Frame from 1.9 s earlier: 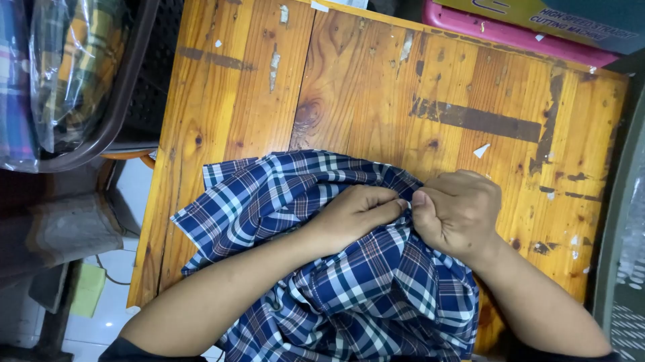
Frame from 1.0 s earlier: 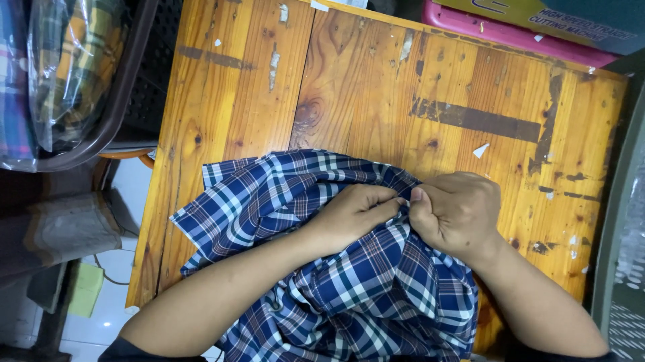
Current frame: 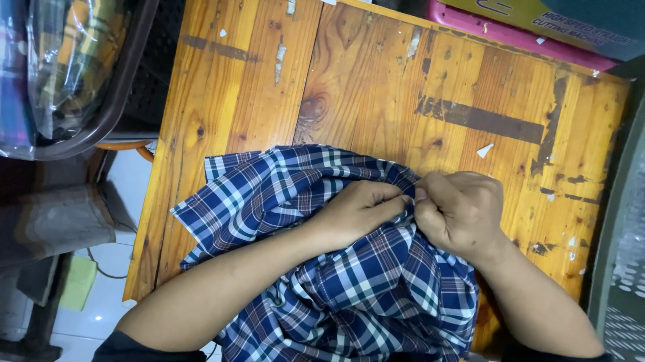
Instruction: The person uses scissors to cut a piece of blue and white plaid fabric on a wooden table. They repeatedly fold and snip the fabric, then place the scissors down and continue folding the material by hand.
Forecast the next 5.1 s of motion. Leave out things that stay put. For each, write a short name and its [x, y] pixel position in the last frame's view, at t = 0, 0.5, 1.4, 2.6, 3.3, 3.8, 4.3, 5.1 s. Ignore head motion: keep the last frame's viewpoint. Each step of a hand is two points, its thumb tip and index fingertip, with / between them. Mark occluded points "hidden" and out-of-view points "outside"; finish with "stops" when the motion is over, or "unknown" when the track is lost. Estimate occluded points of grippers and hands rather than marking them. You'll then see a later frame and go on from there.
small black thread scissors: hidden hidden hidden hidden hidden hidden [462, 236] [467, 254]
left hand: [402, 199]/[401, 224] [404, 198]/[400, 223] [404, 198]/[402, 220] [403, 198]/[402, 221] [402, 197]/[403, 219] [400, 195]/[397, 222] [401, 197]/[417, 177] [402, 220]/[383, 235]
right hand: [419, 193]/[427, 204] [419, 193]/[427, 206] [418, 196]/[424, 205] [420, 191]/[427, 205] [415, 195]/[419, 202] [422, 190]/[419, 197] [423, 219]/[415, 217] [427, 213]/[432, 218]

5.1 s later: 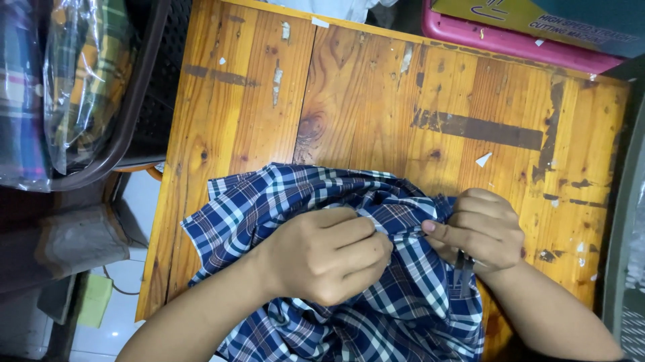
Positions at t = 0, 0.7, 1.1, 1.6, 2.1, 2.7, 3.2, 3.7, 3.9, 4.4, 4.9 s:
small black thread scissors: [464, 267] [457, 267] [449, 272] [432, 285] [437, 291] [466, 204] [471, 191] [457, 225] [439, 246] [439, 253] [421, 251]
left hand: [395, 239]/[378, 253] [390, 237]/[394, 222] [386, 224]/[403, 211] [382, 225]/[402, 208] [393, 231]/[414, 222] [403, 237]/[413, 234] [399, 235]/[424, 230] [388, 229]/[393, 211] [387, 229]/[395, 208] [385, 238]/[383, 194] [383, 238]/[378, 191]
right hand: [422, 228]/[428, 233] [417, 228]/[416, 224] [414, 240]/[399, 243] [408, 236]/[402, 246] [422, 269]/[395, 250] [426, 196]/[422, 199] [424, 187]/[423, 193] [413, 205]/[418, 190] [425, 222]/[403, 211] [406, 221]/[401, 218] [400, 232]/[388, 215]

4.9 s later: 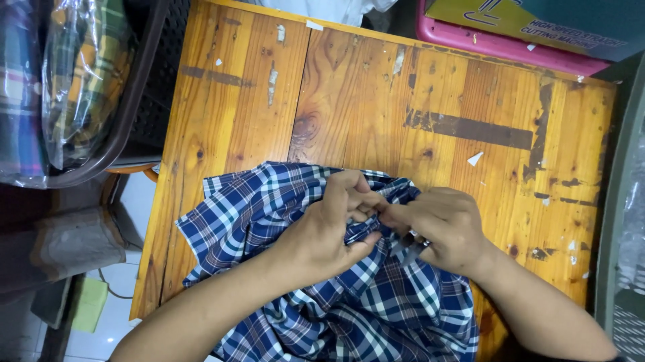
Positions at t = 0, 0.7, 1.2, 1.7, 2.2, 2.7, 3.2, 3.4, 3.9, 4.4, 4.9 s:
small black thread scissors: [412, 244] [436, 222] hidden hidden hidden hidden [455, 220] [421, 282] [417, 266] [449, 248] [439, 257]
left hand: [375, 232]/[370, 185] [368, 222]/[392, 207] [371, 218]/[398, 216] [372, 220]/[404, 219] [368, 223]/[399, 221] [366, 227]/[393, 212] [386, 233]/[389, 204] [373, 215]/[380, 201] [374, 212]/[379, 197] [373, 206]/[383, 201] [375, 213]/[382, 203]
right hand: [391, 226]/[380, 210] [433, 259]/[418, 201] [438, 192]/[446, 208] [427, 199]/[443, 211] [425, 199]/[440, 213] [420, 194]/[434, 212] [421, 253]/[442, 217] [372, 254]/[414, 255] [380, 243]/[412, 249] [392, 218]/[430, 241] [392, 215]/[420, 245]

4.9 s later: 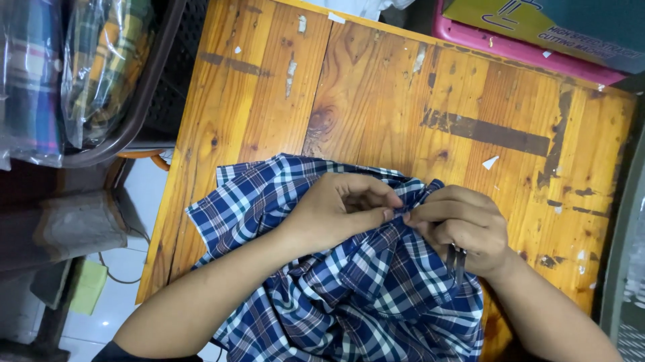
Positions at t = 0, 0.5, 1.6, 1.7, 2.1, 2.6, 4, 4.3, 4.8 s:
left hand: [393, 211]/[400, 202] [399, 249]/[403, 205] [390, 237]/[416, 226] [390, 236]/[415, 225] [394, 235]/[416, 226] [391, 239]/[413, 228] [388, 233]/[410, 210] stops
right hand: [410, 214]/[437, 246] [415, 213]/[433, 242] [449, 197]/[460, 220] [449, 197]/[461, 220] [443, 206]/[451, 217] [443, 201]/[453, 222] [436, 192]/[447, 221] stops

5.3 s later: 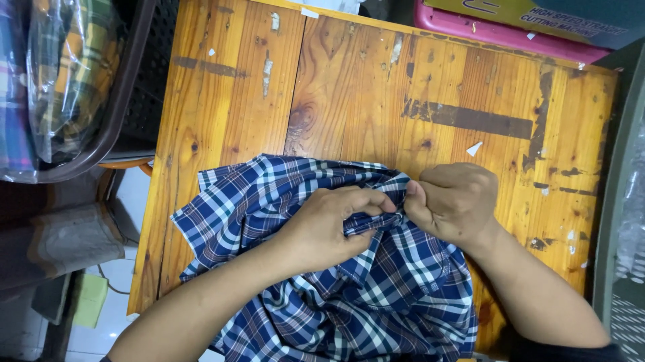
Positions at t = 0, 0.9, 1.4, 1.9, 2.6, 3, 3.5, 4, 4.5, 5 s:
right hand: [416, 183]/[432, 210] [412, 185]/[430, 217] [411, 188]/[427, 217] [410, 189]/[428, 218] [405, 189]/[420, 217] [401, 188]/[417, 217] stops

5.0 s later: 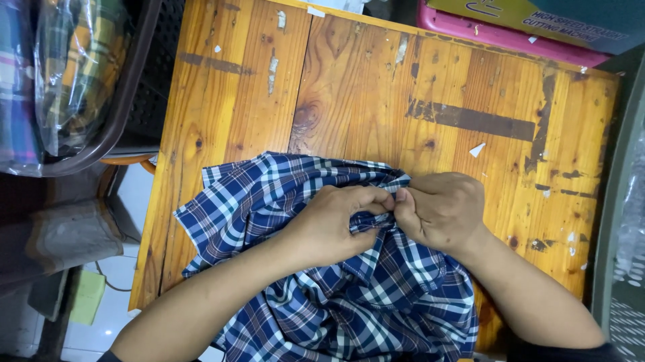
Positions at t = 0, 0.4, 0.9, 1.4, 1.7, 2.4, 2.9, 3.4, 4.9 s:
left hand: [375, 226]/[391, 192] [375, 230]/[393, 195] [377, 232]/[393, 195] [380, 231]/[393, 195] [378, 230]/[391, 194] [375, 249]/[384, 185] [360, 216]/[365, 222] [375, 214]/[381, 226] [375, 230]/[377, 224]
right hand: [407, 187]/[418, 217] [406, 191]/[421, 220] [401, 191]/[417, 218] [401, 194]/[415, 217] [396, 196]/[411, 216] [400, 195]/[413, 215] [411, 198]/[421, 224] [422, 198]/[428, 225] [433, 181]/[438, 214]

